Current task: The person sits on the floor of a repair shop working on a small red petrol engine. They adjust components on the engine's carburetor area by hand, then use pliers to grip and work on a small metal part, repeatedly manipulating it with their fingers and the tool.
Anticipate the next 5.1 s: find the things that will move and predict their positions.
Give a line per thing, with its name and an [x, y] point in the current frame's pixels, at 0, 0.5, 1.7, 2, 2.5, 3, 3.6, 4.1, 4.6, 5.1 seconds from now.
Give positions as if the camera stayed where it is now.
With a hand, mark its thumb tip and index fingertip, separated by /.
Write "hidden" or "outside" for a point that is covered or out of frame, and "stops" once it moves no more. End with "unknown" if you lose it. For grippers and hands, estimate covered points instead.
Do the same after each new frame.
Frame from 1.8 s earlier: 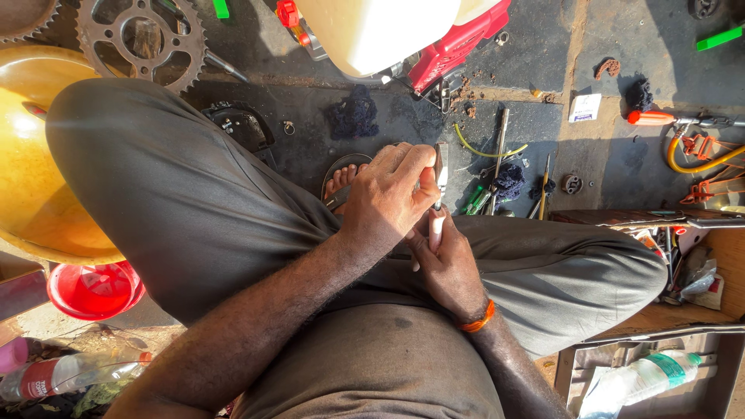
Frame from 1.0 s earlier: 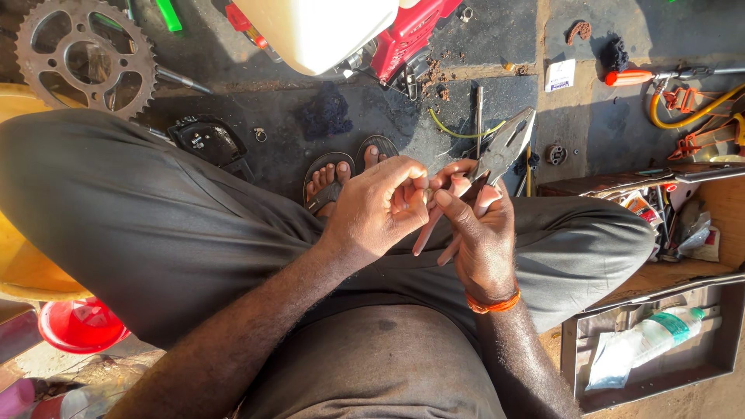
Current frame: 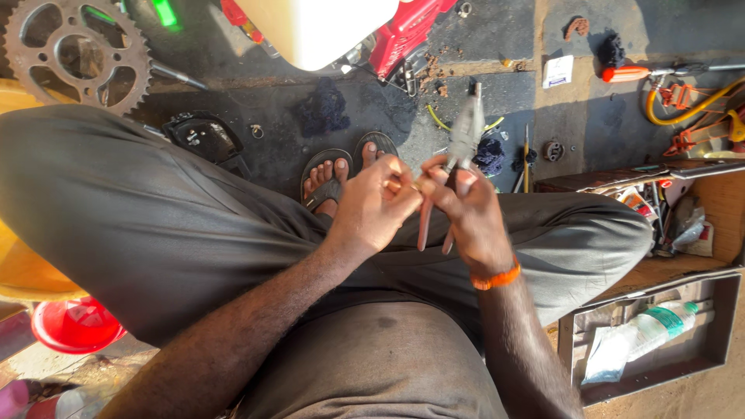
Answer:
pliers with pink handles: [458, 163] hidden [472, 165] [450, 178] [436, 185] [433, 189] [441, 195] [451, 218] [446, 212] [437, 208]
short yellow fuel tube: [447, 128] [447, 128] [416, 178] [384, 167] [382, 175] [384, 176] [333, 167] [366, 144] [377, 144] [393, 149]
small metal wire clip: [417, 184] hidden [434, 172] [430, 169] [421, 163] [421, 166] [425, 190] [428, 211] [426, 204] [418, 198]
left hand: [419, 190]/[407, 184] [406, 181]/[397, 177] [428, 180]/[431, 159] [404, 164]/[407, 155] [409, 175]/[407, 158] [409, 179]/[403, 162] [411, 191]/[404, 173] [419, 214]/[424, 199] [413, 211]/[414, 197] [404, 206]/[406, 195]
right hand: [432, 185]/[430, 170] [496, 118]/[506, 121] [460, 166]/[447, 162] [436, 188]/[430, 186] [416, 234]/[410, 206] [409, 240]/[403, 219] [423, 219]/[442, 201] [457, 229]/[469, 223] [454, 221]/[463, 209] [447, 232]/[457, 211]

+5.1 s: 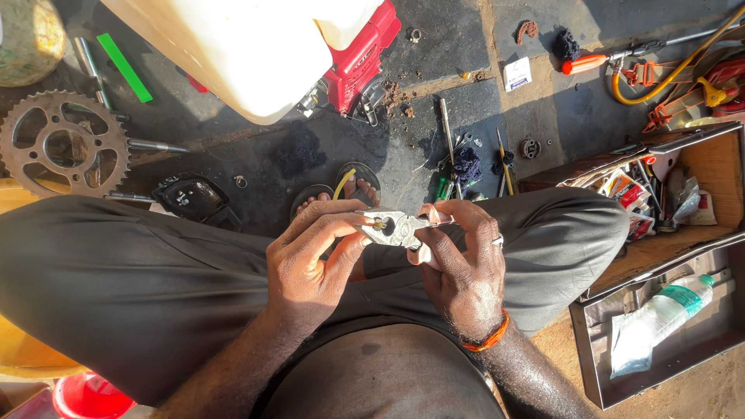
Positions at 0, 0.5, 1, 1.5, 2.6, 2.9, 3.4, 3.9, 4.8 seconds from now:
pliers with pink handles: [404, 229] [402, 230] [408, 221] [405, 205] [404, 196] [431, 194] [425, 219] [453, 183] [480, 148]
short yellow fuel tube: [342, 185] [349, 186] [333, 190] [308, 212] hidden hidden [429, 136] stops
small metal wire clip: [381, 223] [380, 218] hidden hidden hidden hidden hidden hidden [379, 168]
left hand: [367, 234]/[364, 224] [372, 232]/[368, 220] [382, 220]/[378, 206] [377, 207]/[368, 203] [375, 192]/[373, 192] [401, 169]/[405, 165] [391, 118]/[457, 142] [399, 146]/[420, 117] [385, 151]/[389, 127]
right hand: [419, 250]/[421, 229] [417, 244]/[436, 191] [404, 222]/[408, 192] [392, 229]/[396, 202] [404, 202]/[419, 203] [412, 209]/[424, 211] [423, 228]/[401, 220] [475, 127]/[482, 132] [380, 171]/[387, 164]

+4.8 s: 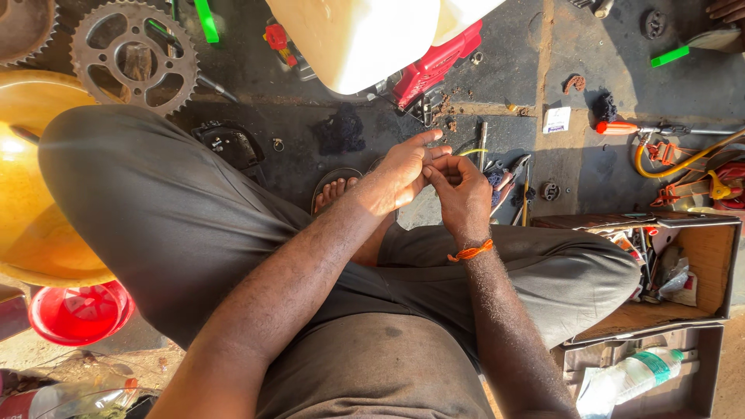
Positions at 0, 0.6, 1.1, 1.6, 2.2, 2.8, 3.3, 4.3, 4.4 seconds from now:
small metal wire clip: [426, 168] [421, 172] [419, 148] [418, 126] [411, 118] [406, 122] [393, 111] stops
left hand: [430, 155]/[437, 134] [407, 136]/[412, 143] [405, 108]/[409, 112] [403, 107]/[407, 111] [406, 107]/[411, 111] [405, 107]/[410, 111] [393, 107]/[397, 112] [383, 105]/[392, 114] [385, 108]/[393, 117]
right hand: [427, 170]/[434, 166] [424, 172]/[423, 170] [441, 156]/[440, 151] [419, 129]/[421, 122] [412, 122]/[414, 117] [410, 120]/[412, 117] [393, 115]/[396, 112] [393, 119]/[395, 121] [396, 113]/[394, 124]

